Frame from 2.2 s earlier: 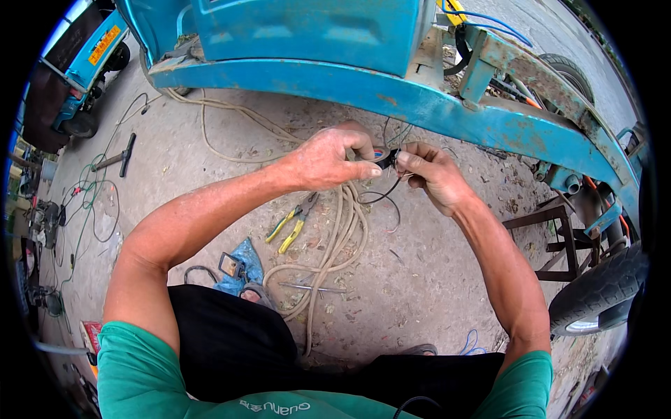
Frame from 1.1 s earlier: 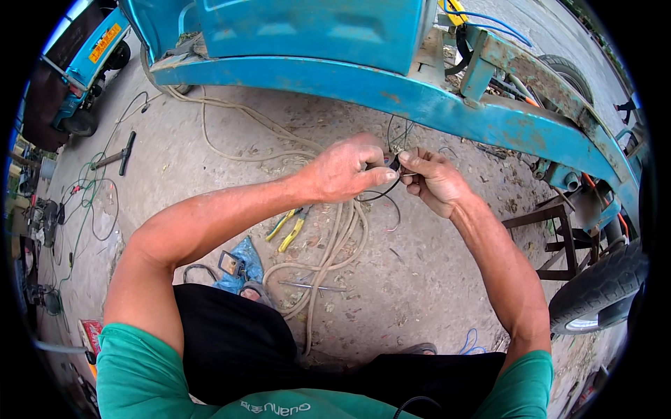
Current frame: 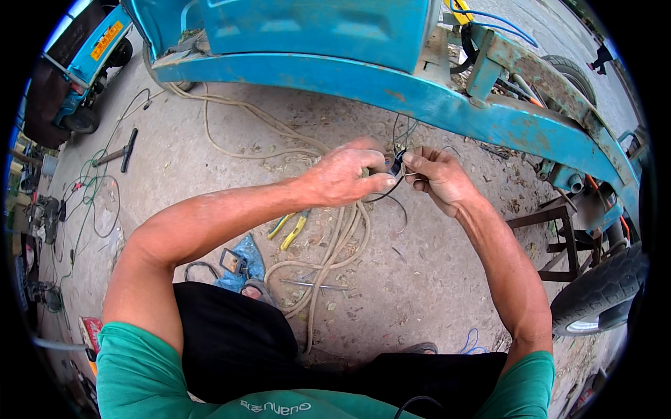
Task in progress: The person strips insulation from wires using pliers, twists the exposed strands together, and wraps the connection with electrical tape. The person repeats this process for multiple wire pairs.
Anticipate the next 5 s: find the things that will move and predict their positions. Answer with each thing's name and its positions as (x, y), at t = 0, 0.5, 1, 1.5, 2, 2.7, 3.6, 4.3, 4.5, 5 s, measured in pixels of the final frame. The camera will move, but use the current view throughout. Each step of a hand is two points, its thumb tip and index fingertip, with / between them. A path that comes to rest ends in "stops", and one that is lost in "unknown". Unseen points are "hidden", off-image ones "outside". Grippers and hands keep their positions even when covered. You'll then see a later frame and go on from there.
left hand: (390, 185)/(379, 174) (392, 182)/(379, 173) (389, 185)/(377, 179) (390, 179)/(377, 171) (395, 171)/(385, 159) (393, 179)/(384, 163) (394, 178)/(387, 157) stops
right hand: (405, 155)/(408, 164) (402, 153)/(404, 164) (397, 157)/(398, 163) (396, 155)/(399, 163) (400, 153)/(403, 164) (409, 151)/(403, 158) (398, 149)/(403, 159) (406, 148)/(397, 155) (404, 151)/(394, 153) (400, 152)/(401, 161)

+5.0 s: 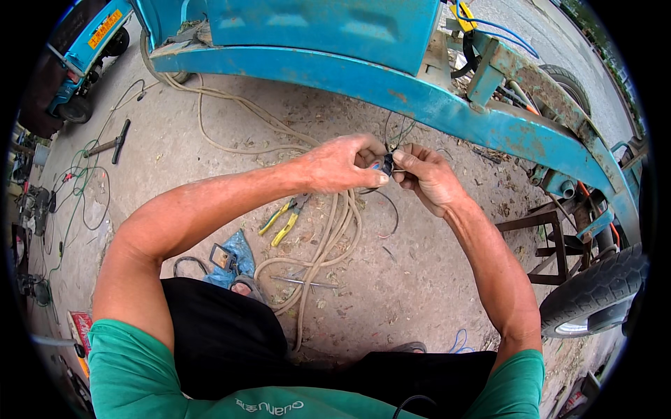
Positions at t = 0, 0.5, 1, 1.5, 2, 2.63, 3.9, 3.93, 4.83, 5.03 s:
roll of black electrical tape: (376, 167) (374, 163) (372, 162) (376, 162) (373, 160) (366, 240) (365, 251) (365, 251) (356, 237) (332, 223)
bunch of thin electrical wires: (391, 168) (389, 165) (390, 164) (391, 163) (392, 154) (393, 160) (398, 161) (398, 161) (401, 163) (407, 163)
left hand: (385, 181)/(377, 154) (384, 175)/(376, 153) (381, 174)/(374, 154) (384, 174)/(376, 151) (384, 172)/(369, 159) (378, 245)/(358, 238) (372, 258)/(355, 249) (372, 258)/(354, 250) (359, 250)/(348, 239) (335, 233)/(330, 220)
right hand: (395, 152)/(396, 162) (392, 154)/(394, 158) (398, 153)/(391, 155) (394, 152)/(394, 161) (386, 151)/(389, 158) (406, 147)/(399, 152) (401, 146)/(405, 155) (401, 146)/(405, 155) (408, 149)/(405, 156) (416, 144)/(416, 150)

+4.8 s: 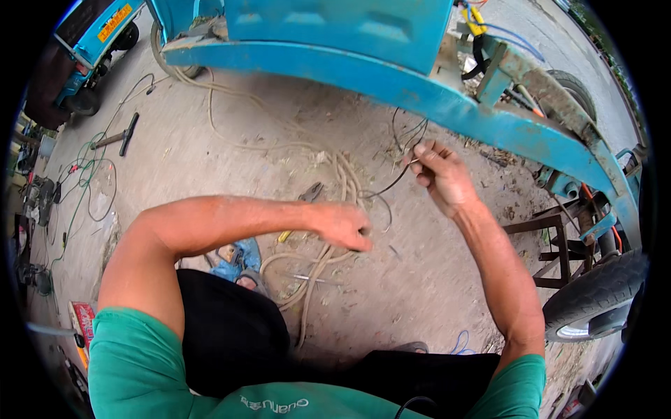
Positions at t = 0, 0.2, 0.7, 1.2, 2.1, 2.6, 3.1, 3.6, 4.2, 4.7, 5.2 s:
roll of black electrical tape: (363, 234) (340, 219) (334, 231) stops
bunch of thin electrical wires: (410, 161) (416, 161) (428, 160) (426, 165) (415, 154) stops
left hand: (365, 247)/(355, 236) (342, 230)/(337, 217) (329, 240)/(333, 226) (388, 186)/(386, 179) (411, 161)/(415, 148) (407, 160)/(408, 155) (410, 146)/(406, 150) (415, 155)/(410, 157) (418, 152)/(410, 152) (415, 144)/(409, 140) (401, 136)/(394, 129)
right hand: (417, 148)/(414, 154) (424, 143)/(424, 149) (437, 143)/(431, 148) (437, 146)/(428, 148) (444, 133)/(416, 139) (433, 138)/(416, 143) (428, 142)/(427, 144) (418, 150)/(419, 148) (408, 164)/(416, 156) (421, 155)/(414, 154) (425, 151)/(418, 149)

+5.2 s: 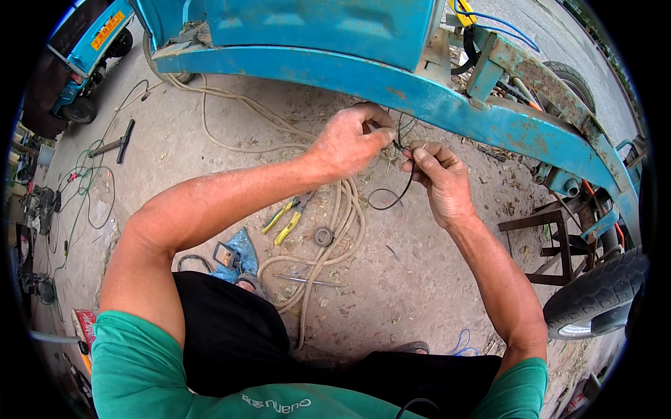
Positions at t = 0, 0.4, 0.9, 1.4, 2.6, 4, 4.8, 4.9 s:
bunch of thin electrical wires: (406, 155) (400, 156) (412, 159) (408, 159) (403, 148) (401, 149) (390, 149) (386, 149)
left hand: (393, 136)/(386, 129) (385, 137)/(381, 129) (404, 150)/(402, 136) (402, 154)/(404, 140) (390, 146)/(391, 130) (398, 140)/(392, 142) (296, 223)/(287, 202) (295, 225)/(286, 201)
right hand: (419, 151)/(412, 149) (408, 157)/(403, 154) (409, 152)/(405, 150) (403, 159)/(402, 155) (412, 159)/(413, 152) (400, 158)/(402, 154) (395, 157)/(399, 151) (391, 156)/(395, 150)

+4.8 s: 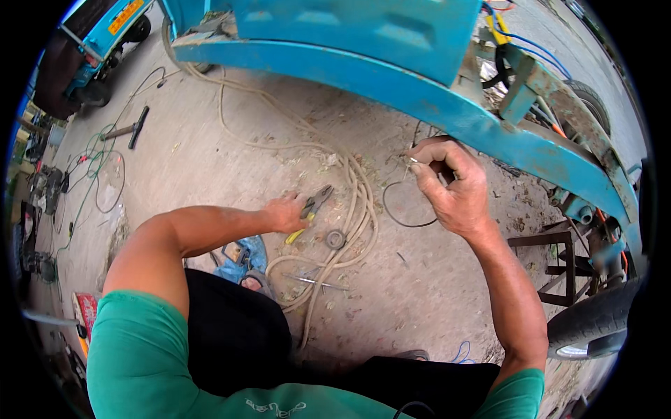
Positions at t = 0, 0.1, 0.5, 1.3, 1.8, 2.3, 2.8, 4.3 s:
yellow-handled pliers: (311, 209) (308, 210) (310, 205) (347, 160) (354, 156) (360, 152) (363, 155) (363, 158)
bunch of thin electrical wires: (413, 160) (409, 160) (410, 153) (400, 136) (397, 140) (401, 142) (400, 144) (403, 148)
left hand: (307, 223)/(300, 202) (306, 225)/(299, 200) (308, 218)/(303, 202) (337, 200)/(339, 176) (343, 189)/(349, 160) (340, 177)/(350, 148) (349, 185)/(344, 166) (363, 194)/(349, 182)
right hand: (418, 169)/(423, 163) (413, 167)/(418, 162) (412, 163)/(416, 158) (405, 143)/(408, 143) (398, 147)/(402, 148) (400, 147)/(407, 145) (402, 144)/(408, 147) (405, 144)/(407, 146)

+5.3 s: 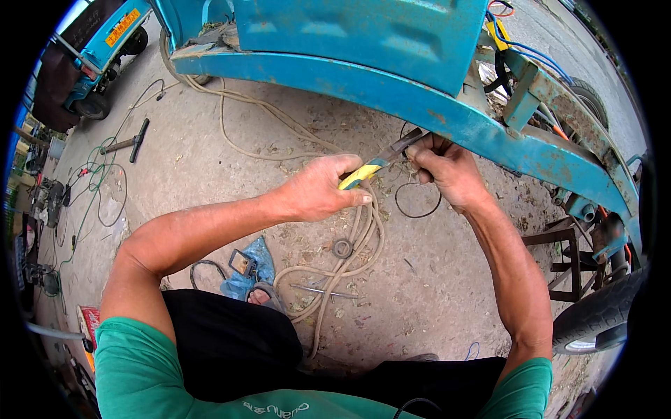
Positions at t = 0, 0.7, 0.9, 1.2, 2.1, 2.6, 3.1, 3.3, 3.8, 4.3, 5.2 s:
yellow-handled pliers: (372, 167) (373, 168) (371, 168) (370, 168) (321, 181) (305, 234) stops
bunch of thin electrical wires: (409, 155) (411, 154) (410, 154) (410, 154) (409, 154) (408, 160) (407, 165) stops
left hand: (369, 201)/(354, 187) (372, 201)/(354, 188) (373, 201)/(362, 190) (373, 199)/(362, 189) (321, 204)/(317, 195) (367, 164)/(366, 140) (396, 170)/(397, 158) (395, 173)/(398, 162) (395, 173)/(396, 163) (388, 173)/(392, 162) (383, 170)/(384, 161)
right hand: (412, 151)/(413, 155) (414, 150)/(416, 154) (413, 152)/(416, 156) (414, 152)/(416, 157) (413, 153)/(415, 156) (411, 167)/(413, 165) (409, 173)/(411, 168) stops

